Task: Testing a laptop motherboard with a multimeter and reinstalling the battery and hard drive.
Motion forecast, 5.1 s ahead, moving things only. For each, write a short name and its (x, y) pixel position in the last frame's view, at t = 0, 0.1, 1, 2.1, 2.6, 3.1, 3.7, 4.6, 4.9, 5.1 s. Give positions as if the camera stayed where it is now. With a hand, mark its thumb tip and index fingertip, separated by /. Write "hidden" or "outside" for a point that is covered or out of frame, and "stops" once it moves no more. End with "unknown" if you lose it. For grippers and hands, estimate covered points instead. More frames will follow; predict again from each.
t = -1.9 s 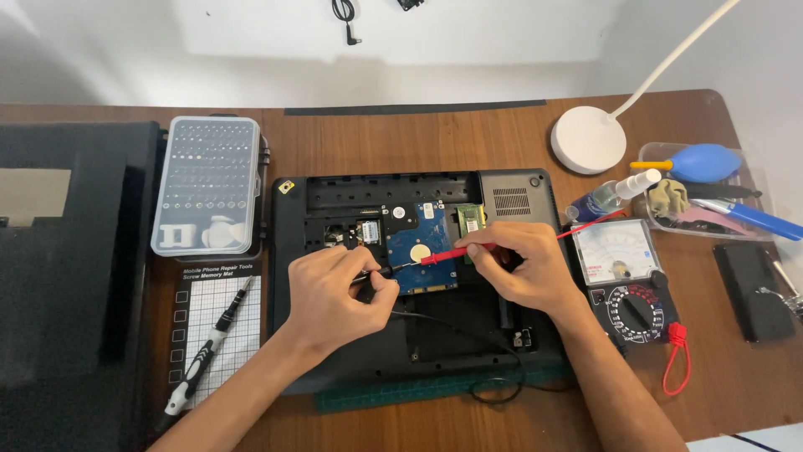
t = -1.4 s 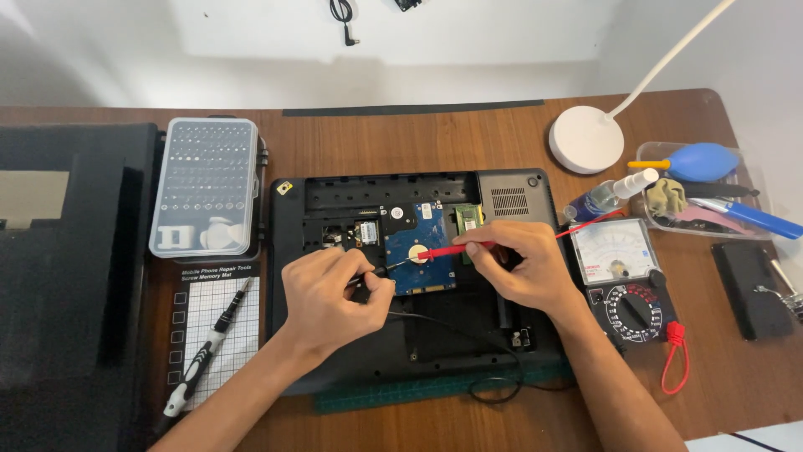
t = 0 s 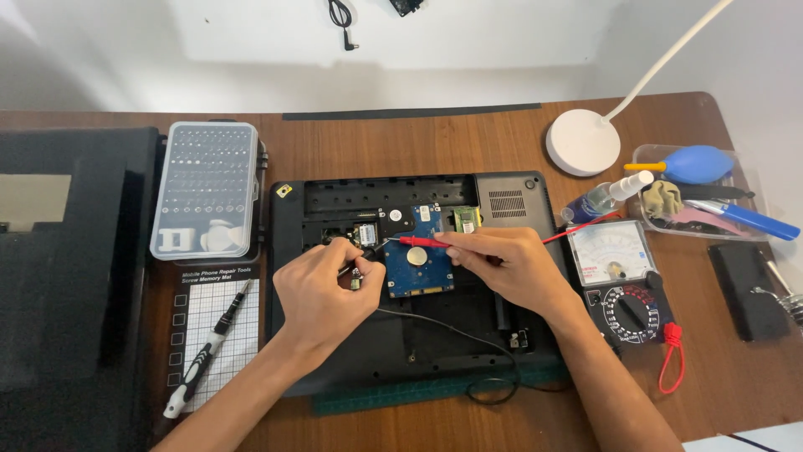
red multimeter probe: (435, 244) (436, 243) (439, 247) (445, 254) (455, 251) (453, 253) (458, 255) (466, 253) stops
black multimeter probe: (355, 261) (355, 261) (351, 269) (355, 275) (367, 276) (367, 277) (373, 281) (384, 280) stops
left hand: (354, 261)/(358, 268) (354, 261)/(358, 268) (350, 266)/(356, 280) (359, 270)/(360, 285) (367, 273)/(375, 281) (368, 275)/(375, 281) (374, 278)/(380, 284) (389, 279)/(396, 282) stops
right hand: (455, 251)/(441, 237) (453, 250)/(440, 238) (460, 244)/(444, 241) (461, 244)/(447, 248) (465, 236)/(457, 244) (465, 239)/(457, 246) (468, 238)/(461, 248) (476, 234)/(476, 249) stops

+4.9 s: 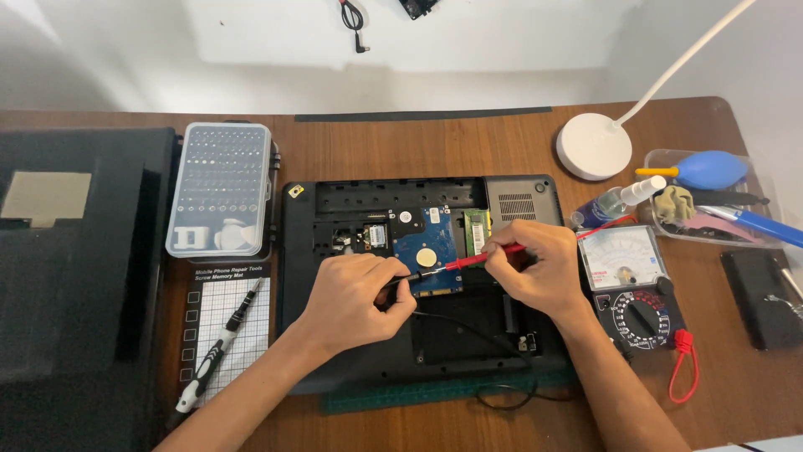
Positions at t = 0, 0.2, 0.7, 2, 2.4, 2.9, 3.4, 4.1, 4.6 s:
red multimeter probe: (477, 259) (476, 259) (483, 236) (484, 228) (472, 229) (471, 234) (483, 234) (482, 238) (487, 240)
black multimeter probe: (397, 281) (397, 281) (406, 258) (404, 252) (399, 249) (401, 250) (410, 257) stops
left hand: (399, 281)/(406, 282) (401, 280)/(406, 282) (406, 259)/(414, 253) (406, 257)/(410, 248) (402, 251)/(404, 244) (403, 252)/(406, 247) (410, 260)/(414, 253) (408, 262)/(413, 254) (411, 265)/(421, 257)
right hand: (488, 240)/(487, 254) (487, 242)/(485, 256) (499, 221)/(490, 234) (499, 216)/(490, 227) (483, 222)/(475, 224) (479, 227)/(472, 226) (478, 229)/(486, 224) (475, 232)/(482, 231) (486, 229)/(493, 232)

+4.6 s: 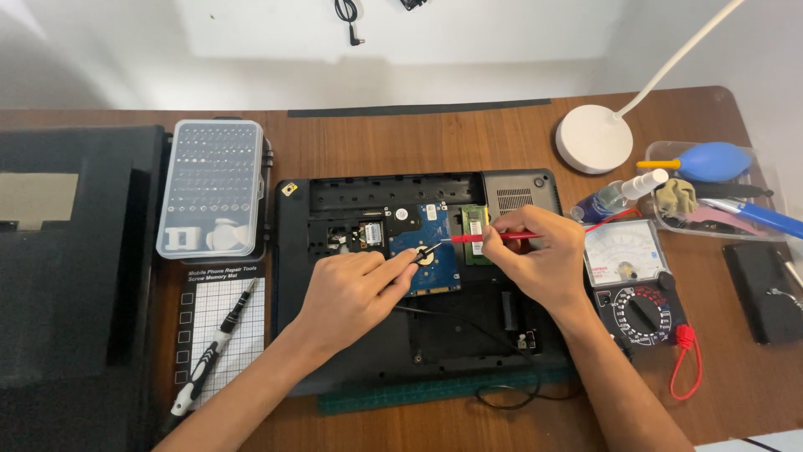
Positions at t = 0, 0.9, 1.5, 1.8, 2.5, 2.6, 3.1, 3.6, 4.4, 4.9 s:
red multimeter probe: (484, 237) (488, 233) (489, 241) (488, 241) (482, 252) (482, 253) (460, 238) (455, 242) (451, 238) (446, 244)
black multimeter probe: (409, 261) (412, 261) (417, 264) (398, 269) (400, 275) (400, 275) (377, 264) stops
left hand: (407, 264)/(417, 256) (411, 266)/(417, 257) (415, 269)/(419, 257) (405, 269)/(412, 265) (404, 272)/(412, 273) (404, 273)/(412, 273) (380, 260)/(386, 256) (377, 262)/(384, 260) (369, 263)/(374, 262) (368, 263)/(374, 263)
right hand: (484, 225)/(490, 229) (487, 220)/(490, 223) (491, 226)/(494, 234) (489, 226)/(494, 235) (477, 239)/(486, 249) (476, 240)/(486, 250) (473, 239)/(465, 232) (468, 244)/(459, 236) (467, 242)/(457, 230) (461, 244)/(451, 237)

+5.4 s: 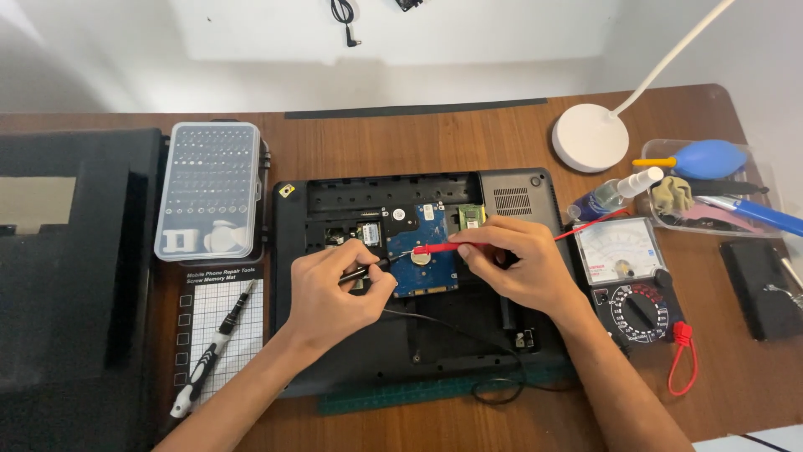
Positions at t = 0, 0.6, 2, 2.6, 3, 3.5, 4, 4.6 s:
red multimeter probe: (450, 246) (450, 247) (476, 249) (477, 254) (475, 241) (477, 236) (477, 238) (473, 231)
black multimeter probe: (368, 269) (368, 267) (391, 278) (392, 277) (394, 270) (405, 260) (405, 261) (403, 255)
left hand: (371, 267)/(376, 271) (368, 265)/(379, 265) (396, 278)/(406, 277) (397, 276)/(405, 276) (402, 272)/(408, 268) (405, 263)/(412, 255) (406, 263)/(409, 256) (403, 260)/(406, 251)
right hand: (463, 244)/(454, 242) (463, 246)/(453, 245) (490, 236)/(480, 242) (492, 238)/(479, 249) (492, 230)/(479, 232) (493, 224)/(482, 228) (495, 226)/(482, 232) (486, 223)/(477, 229)

